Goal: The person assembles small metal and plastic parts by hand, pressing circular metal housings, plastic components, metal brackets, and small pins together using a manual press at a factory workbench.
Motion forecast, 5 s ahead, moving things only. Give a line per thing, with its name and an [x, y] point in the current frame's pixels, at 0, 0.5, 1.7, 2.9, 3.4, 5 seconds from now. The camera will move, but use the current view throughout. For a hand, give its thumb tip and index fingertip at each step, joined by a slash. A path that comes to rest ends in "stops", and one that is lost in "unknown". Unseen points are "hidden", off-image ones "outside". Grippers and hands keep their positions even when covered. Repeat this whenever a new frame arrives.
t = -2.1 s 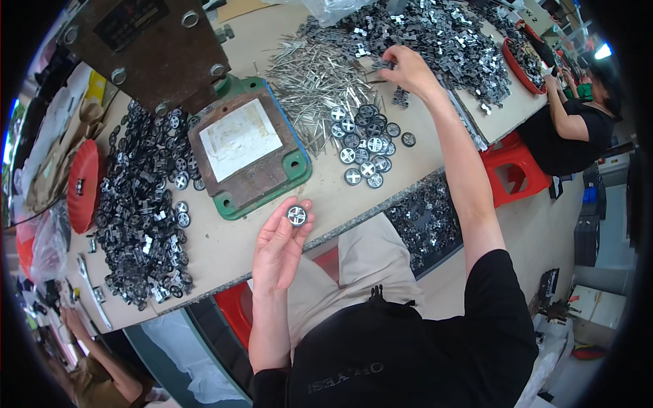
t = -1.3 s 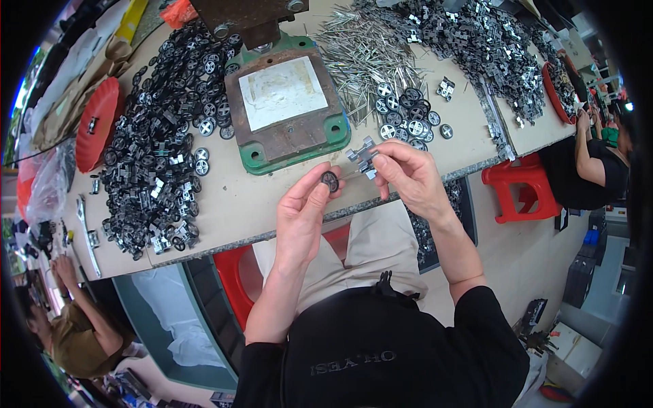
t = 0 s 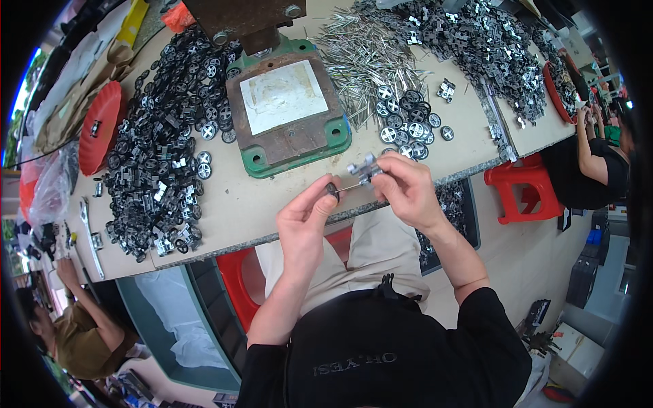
black and silver toy wheel: [333, 192] [333, 188] [326, 188] [324, 188] [325, 190] [290, 90]
thin metal axle pin: [349, 188] [354, 189] [349, 170] [350, 173] [352, 179] hidden
black and silver bracket: [365, 169] [345, 181] [335, 175] [333, 178] [337, 180] [280, 82]
black and silver toy wheel: hidden hidden [358, 156] [359, 166] [359, 173] [287, 71]
left hand: [333, 197]/[329, 176] [330, 195]/[323, 167] [321, 189]/[322, 165] [326, 196]/[321, 170] [326, 196]/[326, 171] [284, 86]/[272, 70]
right hand: [372, 182]/[370, 170] [358, 189]/[352, 178] [364, 165]/[364, 151] [360, 180]/[366, 168] [358, 184]/[350, 172] unknown

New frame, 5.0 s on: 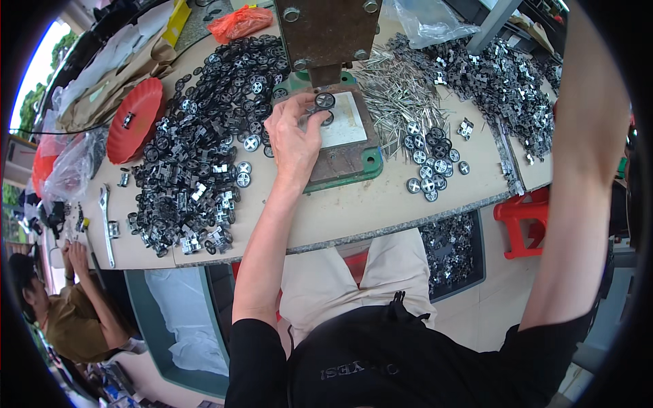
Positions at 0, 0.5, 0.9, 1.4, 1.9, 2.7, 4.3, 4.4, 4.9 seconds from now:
black and silver toy wheel: [325, 118] [308, 122] hidden hidden hidden hidden hidden hidden hidden
black and silver bracket: [317, 110] [298, 110] hidden hidden hidden hidden hidden hidden hidden
black and silver toy wheel: [324, 101] [303, 103] hidden hidden hidden hidden hidden hidden hidden
black and silver toy wheel: hidden hidden hidden hidden [251, 133] [315, 197] [353, 206] [357, 204] [358, 206]
left hand: [321, 114]/[311, 98] [300, 116]/[288, 97] [179, 155]/[165, 139] [247, 151]/[246, 135] [253, 152]/[253, 134] [307, 197]/[309, 178] [343, 206]/[352, 190] [347, 204]/[356, 188] [349, 207]/[357, 190]

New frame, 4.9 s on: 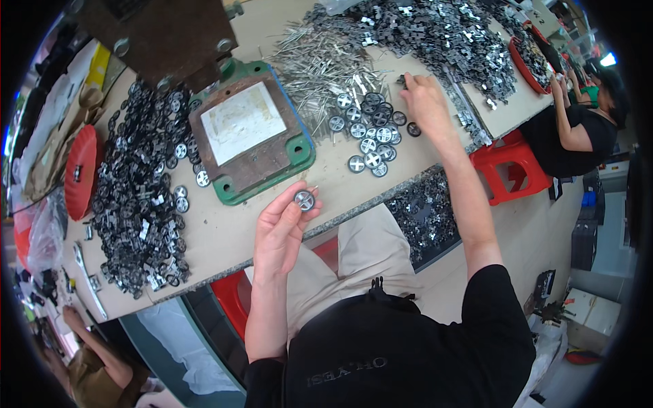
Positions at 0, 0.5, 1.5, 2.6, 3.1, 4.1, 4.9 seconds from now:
black and silver toy wheel: [304, 201] [310, 200] [312, 200] [313, 208] [316, 200] [315, 209] hidden
thin metal axle pin: hidden [326, 189] [328, 189] [328, 198] [332, 197] [339, 194] [339, 188]
black and silver bracket: [404, 82] [340, 170] [341, 171] [342, 177] [326, 191] [325, 199] hidden
left hand: [294, 205]/[300, 183] [305, 206]/[305, 183] [310, 205]/[305, 184] [312, 212]/[304, 192] [318, 209]/[309, 189] [310, 211]/[315, 190] unknown
right hand: [409, 88]/[409, 75] [357, 166]/[342, 156] [345, 180]/[342, 157] [345, 191]/[338, 185] [332, 205]/[323, 182] [358, 176]/[347, 171] [348, 199]/[334, 171]

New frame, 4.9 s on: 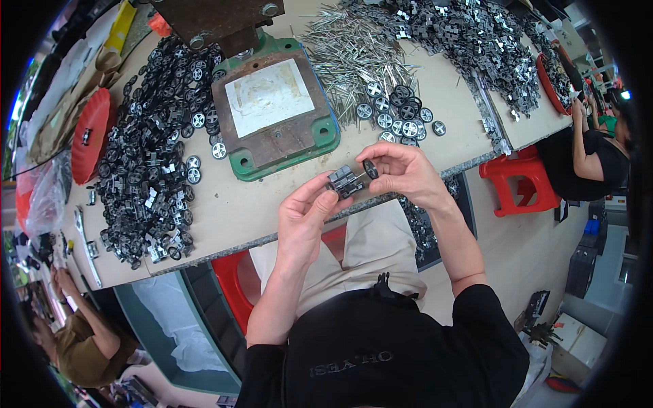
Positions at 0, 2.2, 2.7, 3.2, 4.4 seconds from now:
black and silver toy wheel: hidden [258, 120] [277, 85] hidden hidden
black and silver bracket: hidden [248, 113] [266, 77] hidden hidden
black and silver toy wheel: [370, 169] [253, 102] [272, 66] hidden hidden
black and silver toy wheel: [218, 151] [218, 151] [218, 151] [218, 151] [313, 186]

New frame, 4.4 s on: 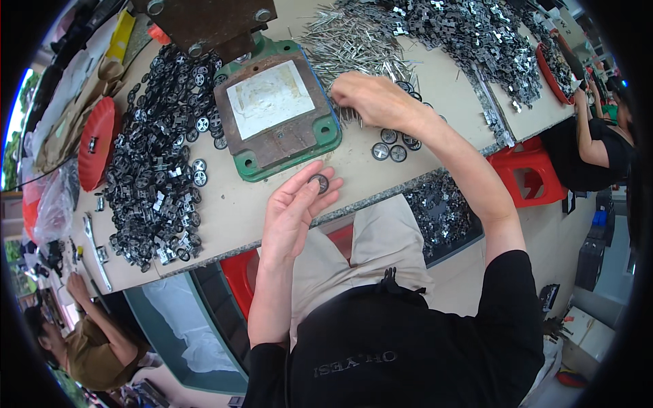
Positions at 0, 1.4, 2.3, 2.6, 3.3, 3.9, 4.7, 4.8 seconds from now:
black and silver toy wheel: [318, 184] [332, 183] stops
black and silver bracket: hidden hidden hidden hidden [389, 124] [373, 162] [376, 153] [373, 155]
right hand: [346, 103]/[345, 97] [344, 180]/[340, 169] [434, 60]/[432, 51] [433, 53]/[433, 52] [396, 105]/[380, 103] [370, 148]/[356, 143] [377, 164]/[357, 121] [376, 168]/[355, 125]

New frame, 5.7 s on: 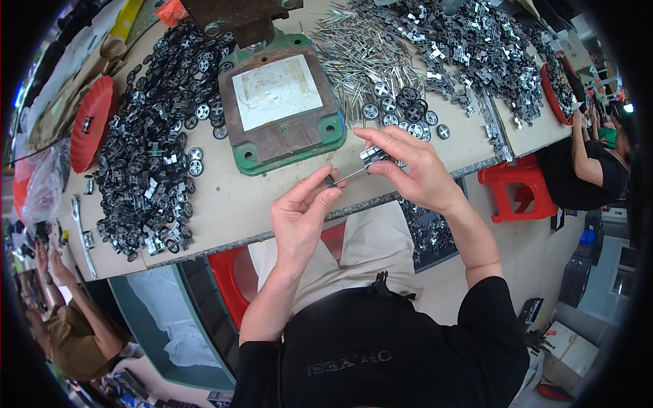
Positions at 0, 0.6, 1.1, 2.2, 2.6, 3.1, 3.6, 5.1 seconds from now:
black and silver toy wheel: [331, 184] [325, 186] [338, 186] [319, 182] [320, 183] [325, 186] [325, 186] [268, 86]
black and silver bracket: [374, 156] [370, 167] [351, 179] [332, 173] [332, 174] [337, 177] [337, 180] [258, 79]
black and silver toy wheel: [370, 111] [370, 111] [370, 111] [368, 126] [351, 157] [357, 166] [355, 172] [266, 68]
left hand: [334, 191]/[328, 165] [331, 191]/[323, 167] [339, 195]/[334, 171] [311, 186]/[317, 168] [317, 189]/[317, 168] [324, 192]/[322, 170] [328, 194]/[326, 169] [267, 83]/[258, 73]
right hand: [373, 168]/[356, 131] [369, 180]/[355, 148] [353, 191]/[340, 159] [371, 135]/[368, 119] [359, 167]/[352, 149] [365, 177]/[358, 149] [353, 184]/[350, 171] unknown

